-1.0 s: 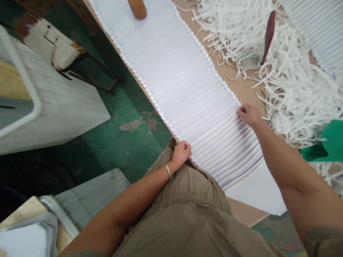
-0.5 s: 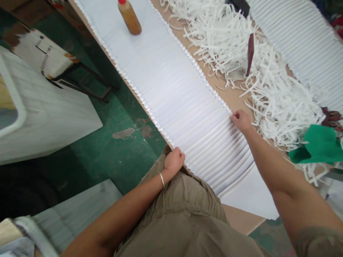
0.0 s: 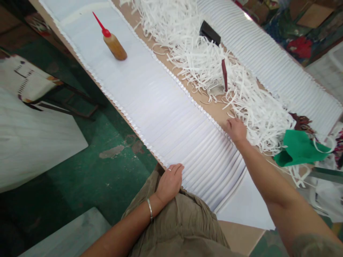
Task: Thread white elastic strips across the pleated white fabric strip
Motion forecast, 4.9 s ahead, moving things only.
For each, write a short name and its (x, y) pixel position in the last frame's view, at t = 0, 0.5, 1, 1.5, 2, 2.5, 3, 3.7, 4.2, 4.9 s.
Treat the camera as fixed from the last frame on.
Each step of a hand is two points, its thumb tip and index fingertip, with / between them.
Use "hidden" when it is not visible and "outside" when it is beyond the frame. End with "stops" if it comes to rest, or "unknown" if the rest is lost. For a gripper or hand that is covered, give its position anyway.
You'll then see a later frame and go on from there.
white elastic strip: (232, 120) (226, 140) (197, 169) (197, 156) (197, 147) (195, 146) (194, 147) (194, 146) (194, 146) hidden
left hand: (180, 175)/(185, 168) (191, 172)/(196, 167) (183, 175)/(181, 183) (174, 172)/(172, 176) (175, 168)/(175, 172) (175, 167)/(174, 171) (174, 168)/(173, 172) (173, 167)/(173, 170) (173, 166)/(172, 170) (165, 171)/(164, 173)
right hand: (227, 123)/(226, 122) (226, 142)/(226, 143) (210, 165)/(210, 169) (217, 143)/(220, 145) (216, 130)/(218, 131) (214, 127)/(216, 128) (214, 128)/(215, 128) (213, 128)/(215, 128) (214, 128)/(215, 128) (233, 111)/(235, 108)

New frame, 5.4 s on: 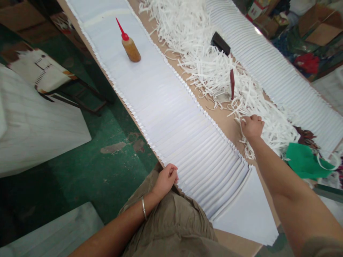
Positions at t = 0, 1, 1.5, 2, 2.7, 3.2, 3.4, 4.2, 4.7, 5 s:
white elastic strip: (243, 121) (196, 171) (195, 153) (194, 147) (194, 146) (194, 146) (194, 147) hidden hidden hidden
white elastic strip: hidden hidden hidden hidden hidden hidden hidden (196, 176) (183, 175) (187, 161)
left hand: (178, 172)/(177, 171) (179, 177)/(177, 184) (168, 168)/(169, 172) (169, 165)/(169, 170) (170, 164)/(170, 168) (170, 164)/(169, 168) (169, 163)/(168, 169) (192, 179)/(193, 180) (176, 174)/(175, 181) (162, 167)/(162, 170)
right hand: (242, 122)/(243, 120) (212, 169)/(213, 173) (217, 141)/(220, 143) (215, 131)/(218, 133) (214, 130)/(215, 131) (214, 130)/(215, 130) (216, 131)/(218, 129) (198, 179)/(198, 178) (190, 174)/(194, 178) (208, 155)/(212, 158)

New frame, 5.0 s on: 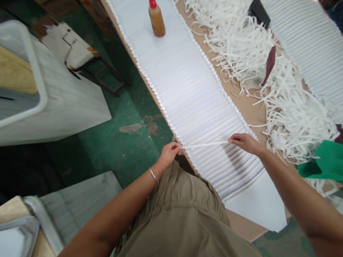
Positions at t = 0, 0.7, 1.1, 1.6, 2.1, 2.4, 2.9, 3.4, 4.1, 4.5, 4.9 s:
white elastic strip: (206, 144) (212, 129) (212, 127) (211, 128) (210, 128) (209, 128) hidden hidden hidden hidden hidden
white elastic strip: hidden hidden hidden hidden hidden hidden (254, 126) (212, 150) (210, 131) (210, 125) (209, 124)
left hand: (182, 147)/(181, 150) (185, 143)/(185, 146) (185, 142)/(185, 145) (185, 142)/(185, 145) (185, 142)/(185, 145) (185, 141)/(184, 145) (184, 145)/(183, 146) (210, 152)/(211, 154) (183, 141)/(183, 145) (184, 139)/(184, 142) (184, 138)/(184, 142)
right hand: (229, 141)/(232, 145) (238, 116)/(238, 119) (237, 114)/(238, 115) (234, 114)/(235, 115) (234, 115)/(235, 115) (233, 114)/(234, 115) (256, 128)/(255, 127) (215, 152)/(214, 153) (236, 123)/(238, 126) (235, 112)/(238, 116) (233, 111)/(235, 112)

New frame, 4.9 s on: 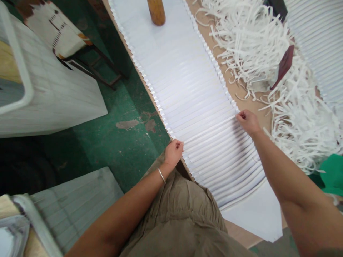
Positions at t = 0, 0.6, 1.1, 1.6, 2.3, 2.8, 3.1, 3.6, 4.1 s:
white elastic strip: hidden hidden hidden (266, 135) (199, 154) (208, 129) (208, 125) stops
left hand: (182, 144)/(182, 148) (182, 143)/(181, 147) (182, 143)/(180, 147) (180, 148)/(180, 149) (182, 159)/(182, 162) (180, 142)/(178, 147) (182, 139)/(180, 143) (182, 138)/(180, 143) (179, 139)/(178, 142)
right hand: (237, 117)/(238, 118) (235, 116)/(235, 117) (234, 116)/(235, 116) (266, 136)/(267, 138) (215, 152)/(217, 155) (238, 117)/(241, 120) (236, 111)/(238, 114) (234, 111)/(235, 113) (233, 112)/(234, 113)

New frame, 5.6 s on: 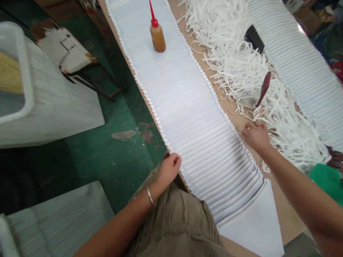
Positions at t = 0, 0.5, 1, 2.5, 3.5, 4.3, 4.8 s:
white elastic strip: (247, 129) (197, 161) (202, 138) (199, 132) hidden hidden hidden
white elastic strip: hidden hidden hidden hidden (246, 126) (200, 160) (196, 138)
left hand: (181, 159)/(181, 162) (190, 162)/(191, 166) (171, 150)/(172, 154) (173, 146)/(173, 150) (171, 159)/(171, 162) (200, 162)/(198, 164) (167, 148)/(166, 151)
right hand: (242, 134)/(243, 136) (204, 161)/(204, 164) (229, 129)/(231, 132) (223, 121)/(225, 123) (245, 128)/(246, 129) (200, 161)/(201, 160) (224, 133)/(226, 134)

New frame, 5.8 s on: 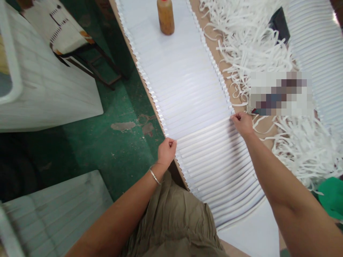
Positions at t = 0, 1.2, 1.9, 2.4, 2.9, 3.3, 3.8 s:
white elastic strip: hidden (235, 104) (237, 115) (249, 115) (254, 97) hidden hidden
maroon smartphone: (278, 96) (278, 96) (278, 96) (278, 96) (286, 86) (294, 78) (309, 90)
silver phone stand: (261, 102) (261, 102) (261, 102) (261, 102) (261, 102) (255, 110) (265, 107)
left hand: (174, 143)/(175, 146) (170, 144)/(170, 145) (235, 107)/(235, 104) (261, 101)/(251, 103) (251, 100)/(248, 102) (255, 101)/(254, 100) (266, 99)/(270, 99)
right hand: (232, 117)/(233, 120) (237, 107)/(236, 106) (235, 127)/(232, 128) (246, 125)/(249, 122) unknown

